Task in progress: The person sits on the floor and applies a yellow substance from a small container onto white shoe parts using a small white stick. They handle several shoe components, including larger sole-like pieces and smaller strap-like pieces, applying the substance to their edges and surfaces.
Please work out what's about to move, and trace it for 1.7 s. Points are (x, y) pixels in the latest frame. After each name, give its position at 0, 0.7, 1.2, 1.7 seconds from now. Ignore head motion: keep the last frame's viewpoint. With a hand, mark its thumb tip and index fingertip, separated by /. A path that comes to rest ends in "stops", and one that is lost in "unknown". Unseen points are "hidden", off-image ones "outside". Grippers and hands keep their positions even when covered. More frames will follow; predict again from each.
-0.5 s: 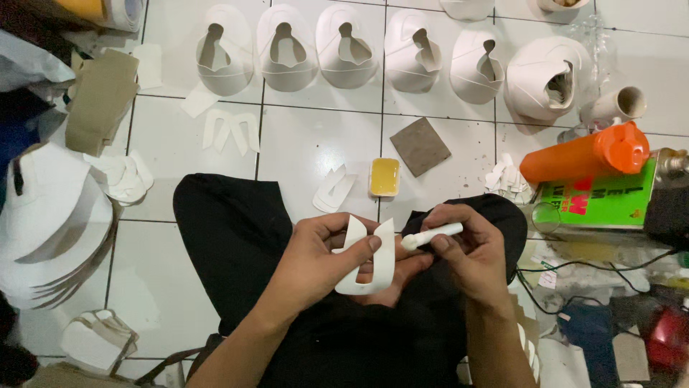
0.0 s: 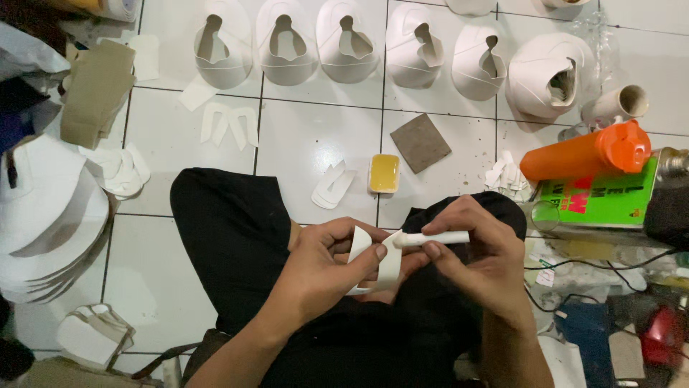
small white applicator stick: (432, 238) (426, 251) (423, 257) (439, 246)
left hand: (385, 255)/(387, 250) (380, 252)/(383, 249) (374, 244)/(376, 241) (374, 237)/(375, 236)
right hand: (429, 248)/(430, 237) (420, 258)/(423, 255) (419, 265)/(417, 260) (439, 256)/(438, 246)

